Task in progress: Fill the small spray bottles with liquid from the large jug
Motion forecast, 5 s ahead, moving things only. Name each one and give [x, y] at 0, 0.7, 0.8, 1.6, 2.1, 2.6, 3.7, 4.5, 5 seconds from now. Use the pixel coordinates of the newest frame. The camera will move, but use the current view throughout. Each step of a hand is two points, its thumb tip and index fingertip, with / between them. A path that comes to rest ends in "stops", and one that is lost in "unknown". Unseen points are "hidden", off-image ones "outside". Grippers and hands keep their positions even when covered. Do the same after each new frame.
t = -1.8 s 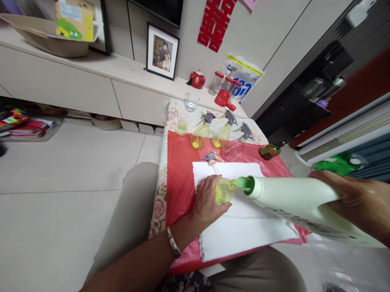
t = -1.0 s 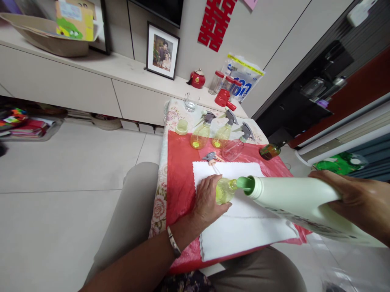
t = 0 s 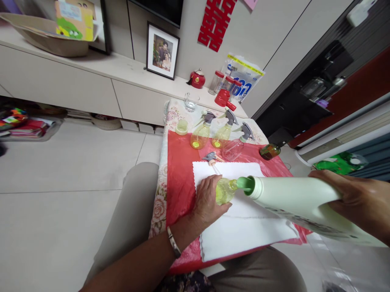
large pale green detergent jug: [304, 203] [304, 203] [304, 203] [303, 203] [296, 187] [275, 162] [268, 163] stops
small yellow spray bottle: [224, 191] [224, 191] [224, 191] [224, 191] [224, 189] [219, 184] [216, 182] [220, 187] [224, 192]
grey spray head with pink trigger: [210, 157] [210, 157] [210, 157] [210, 157] [210, 157] [210, 157] [210, 157] [254, 137] [285, 147]
left hand: [225, 202]/[222, 178] [225, 202]/[222, 178] [225, 202]/[222, 178] [225, 202]/[222, 177] [225, 200]/[221, 176] [223, 192]/[217, 169] [224, 191]/[212, 168] [227, 198]/[216, 173] [228, 208]/[221, 178]
right hand: [331, 197]/[311, 182] [330, 200]/[312, 182] [330, 201]/[312, 182] [330, 199]/[310, 181] [327, 184]/[319, 173] [287, 172]/[289, 168] [234, 187]/[231, 183] [251, 178]/[246, 180] [249, 182]/[248, 182]

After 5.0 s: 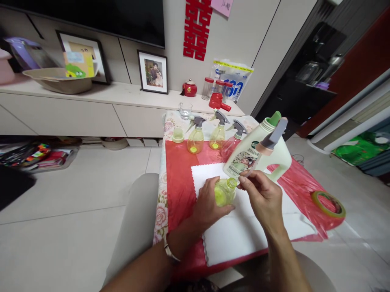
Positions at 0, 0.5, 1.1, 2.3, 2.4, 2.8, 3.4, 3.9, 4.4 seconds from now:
grey spray head with pink trigger: [273, 136] [257, 150] [245, 163] [243, 177] [244, 178] [238, 179] stops
left hand: [230, 208]/[219, 178] [236, 188]/[233, 171] [233, 182]/[238, 183] [227, 192]/[229, 181] stops
right hand: [242, 178]/[242, 177] [236, 184]/[233, 185] [244, 187]/[243, 175] [234, 188]/[233, 178] [234, 188]/[233, 178] [231, 191]/[230, 181] stops

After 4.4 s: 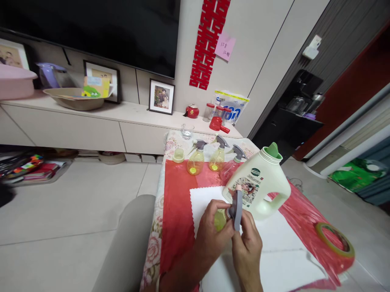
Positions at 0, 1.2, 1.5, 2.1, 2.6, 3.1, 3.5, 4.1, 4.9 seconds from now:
small yellow spray bottle: [221, 219] [221, 223] [221, 223] [224, 228] [220, 221] [223, 226] [225, 231] [221, 226] [224, 230]
left hand: [230, 223]/[229, 209] [230, 218]/[233, 209] [229, 217]/[233, 209] [225, 213]/[229, 212] [229, 218]/[228, 214] [230, 217]/[232, 217] [227, 213]/[233, 214] [229, 219]/[227, 212] [226, 213]/[227, 211]
right hand: [233, 223]/[231, 210] [234, 221]/[228, 208] [234, 221]/[228, 209] [229, 222]/[231, 215] [228, 221]/[229, 213] [234, 220]/[227, 217] [229, 221]/[229, 212] [229, 225]/[231, 208] [229, 220]/[233, 205]

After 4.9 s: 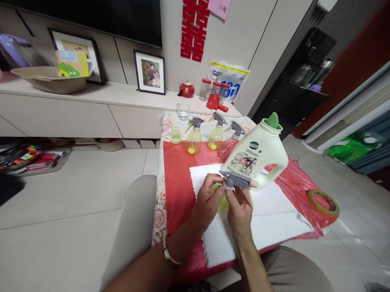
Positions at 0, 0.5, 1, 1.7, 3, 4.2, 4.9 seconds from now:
left hand: [224, 185]/[224, 183] [223, 185]/[224, 182] [229, 194]/[225, 182] [228, 194]/[225, 181] [227, 186]/[226, 183] [230, 199]/[225, 180] [233, 203]/[229, 182]
right hand: [227, 190]/[230, 178] [227, 191]/[231, 177] [228, 190]/[231, 181] [228, 190]/[237, 174] [229, 190]/[229, 185] [229, 193]/[232, 193] [231, 192]/[233, 184]

